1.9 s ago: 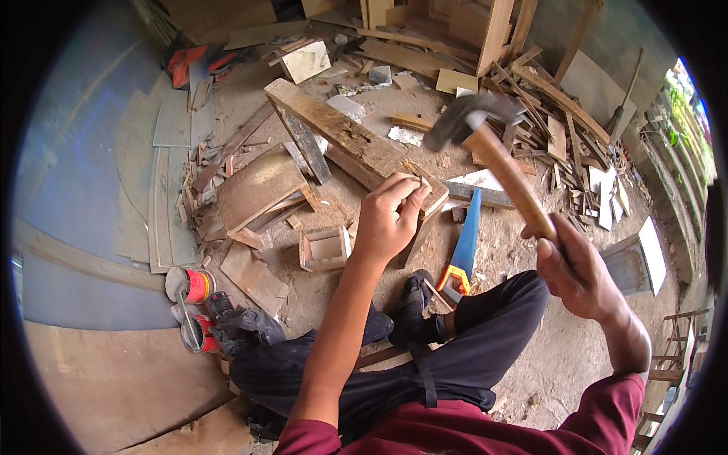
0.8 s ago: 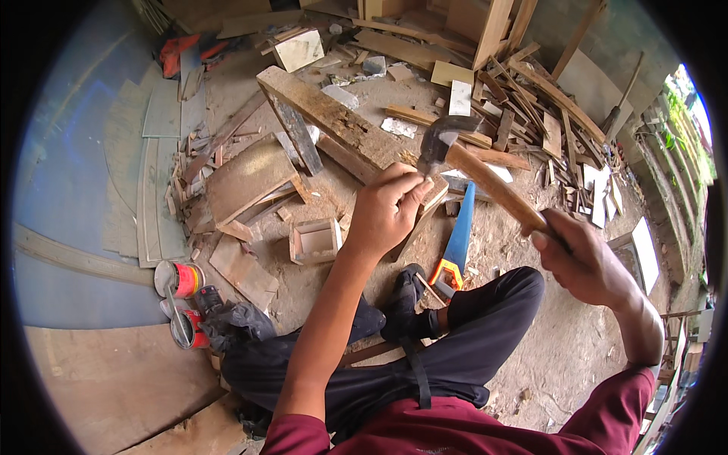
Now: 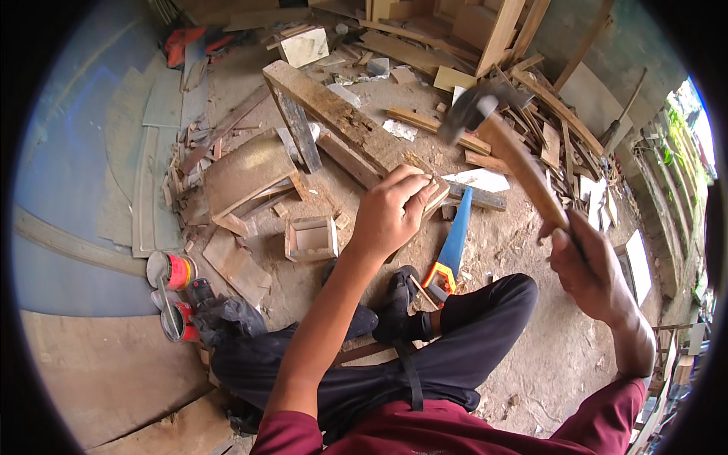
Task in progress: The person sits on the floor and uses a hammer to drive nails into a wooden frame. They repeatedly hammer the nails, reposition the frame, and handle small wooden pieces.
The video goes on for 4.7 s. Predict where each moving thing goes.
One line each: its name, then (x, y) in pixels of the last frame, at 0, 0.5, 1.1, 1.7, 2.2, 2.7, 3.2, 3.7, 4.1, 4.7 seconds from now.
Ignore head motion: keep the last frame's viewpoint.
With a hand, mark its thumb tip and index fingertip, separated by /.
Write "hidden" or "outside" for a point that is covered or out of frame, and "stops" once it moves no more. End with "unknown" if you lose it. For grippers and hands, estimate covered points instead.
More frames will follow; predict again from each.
claw hammer with wooden handle: (515, 159) (494, 189) (495, 189) (490, 196) (532, 149) (519, 168) (502, 176) (502, 183) (546, 153) (537, 172)
right hand: (553, 237)/(549, 241) (540, 245)/(544, 247) (541, 244)/(545, 250) (541, 249)/(546, 254) (553, 233)/(554, 243) (542, 242)/(548, 250) (538, 245)/(545, 253) (535, 248)/(539, 259) (555, 236)/(551, 242) (544, 249)/(545, 250)

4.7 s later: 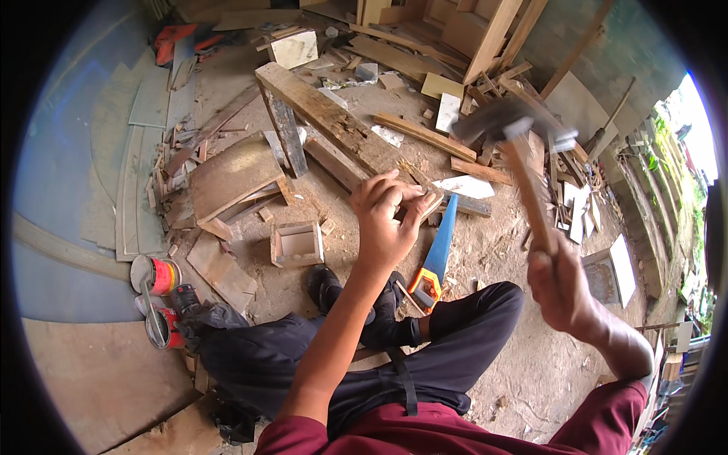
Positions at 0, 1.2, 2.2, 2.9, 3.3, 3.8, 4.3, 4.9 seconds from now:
claw hammer with wooden handle: (527, 182) (487, 212) (551, 176) (491, 204) (532, 178) (580, 136) (567, 163) (521, 191)
left hand: (426, 195)/(414, 197) (426, 198)/(414, 199) (429, 223)/(413, 192) (430, 219)/(390, 161) (352, 170)/(343, 166) (379, 140)/(398, 139) stops
right hand: (533, 256)/(533, 256) (522, 270)/(528, 271) (532, 261)/(532, 267) (517, 263)/(520, 269) (537, 256)/(536, 267) (577, 217)/(550, 249) (535, 256)/(535, 256) (543, 243)/(538, 258)

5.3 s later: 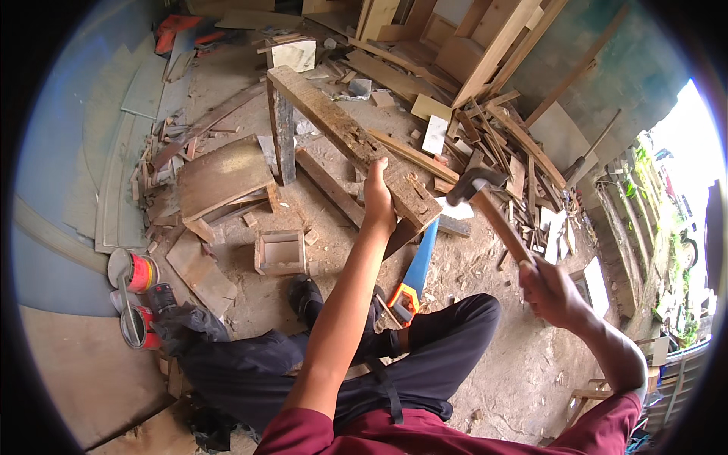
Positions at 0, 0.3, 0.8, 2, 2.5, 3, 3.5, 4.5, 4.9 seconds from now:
claw hammer with wooden handle: (498, 223) (631, 156) (597, 221) (604, 147) (550, 199) (472, 240) (485, 209) (519, 206) (462, 220)
right hand: (522, 267)/(522, 283) (581, 227)/(558, 242) (561, 261)/(533, 271) (582, 228)/(551, 249) (513, 278)/(508, 289) (493, 284)/(505, 296) (514, 257)/(512, 283) (513, 268)/(507, 291) (493, 280)/(497, 300)

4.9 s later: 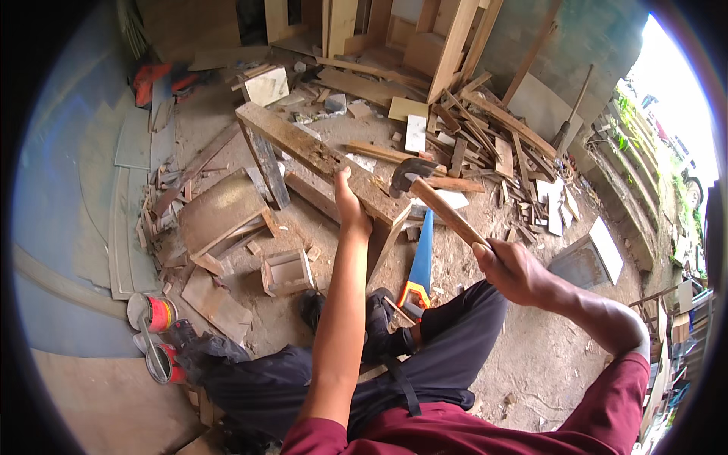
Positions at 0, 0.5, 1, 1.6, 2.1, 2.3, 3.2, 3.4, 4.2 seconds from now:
claw hammer with wooden handle: (441, 208) (442, 249) (410, 287) (399, 282) (390, 278) stops
wooden frame with two legs: (321, 156) (315, 157) (319, 140) (226, 105) (190, 97) (192, 97) (232, 174) (222, 176) (223, 179)
left hand: (343, 168)/(359, 163) (305, 144)/(319, 142) (273, 118)/(294, 113) (157, 123)/(173, 109) (78, 144)/(170, 73) (77, 158)/(174, 99) (214, 180)/(219, 185) (207, 177)/(215, 187) (159, 252)/(155, 253)
right hand: (475, 256)/(487, 276) (443, 266)/(438, 287) (405, 303)/(411, 315) (436, 262)/(433, 261) (343, 205)/(383, 146) (352, 158)/(367, 120) (321, 180)/(330, 161) (309, 180)/(318, 165) (326, 152)/(335, 126)

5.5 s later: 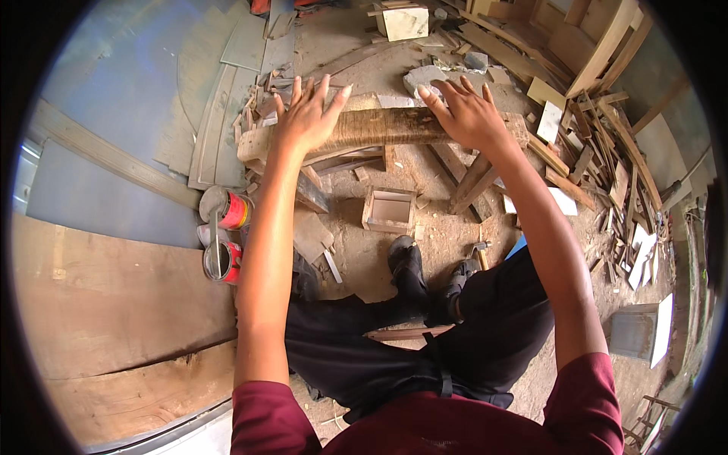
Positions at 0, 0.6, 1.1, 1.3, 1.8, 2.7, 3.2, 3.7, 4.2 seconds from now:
wooden frame with two legs: (384, 126) (372, 117) (372, 130) (375, 135) (376, 158) (390, 92) (391, 106) (402, 112) (413, 117)
left hand: (347, 92)/(320, 76) (338, 87)/(332, 94) (333, 112)/(324, 106) (337, 124)/(327, 115) (354, 181)/(341, 135) (321, 113)/(338, 77) (333, 122)/(345, 84) (344, 123)/(362, 88) (364, 125)/(376, 87)
right hand: (424, 97)/(440, 80) (415, 120)/(430, 95) (422, 153)/(424, 99) (426, 162)/(422, 102) (441, 188)/(427, 122) (483, 114)/(486, 75) (483, 137)/(493, 96) (498, 157)/(509, 115) (505, 170)/(521, 124)

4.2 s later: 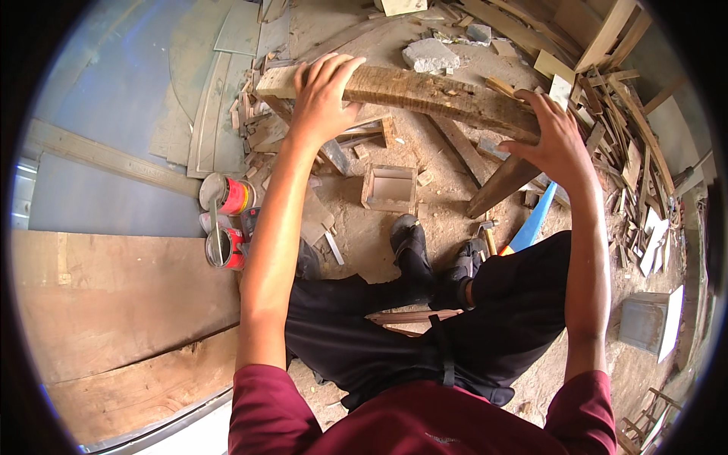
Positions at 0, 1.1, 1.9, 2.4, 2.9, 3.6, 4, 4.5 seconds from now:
wooden frame with two legs: (409, 91) (411, 105) (425, 107) (427, 106) (426, 107) (426, 115) stops
left hand: (352, 102)/(360, 61) (348, 115)/(356, 70) (371, 117)/(382, 67) (371, 123)/(381, 71) (358, 127)/(355, 72) (403, 282)/(389, 261) (424, 263)/(421, 248) (418, 259)/(418, 253)
right hand: (507, 144)/(524, 93) (505, 151)/(519, 104) (523, 163)/(535, 99) (523, 171)/(537, 99) (525, 169)/(543, 99) (540, 230)/(566, 224) (488, 242)/(489, 246) (510, 206)/(515, 204)

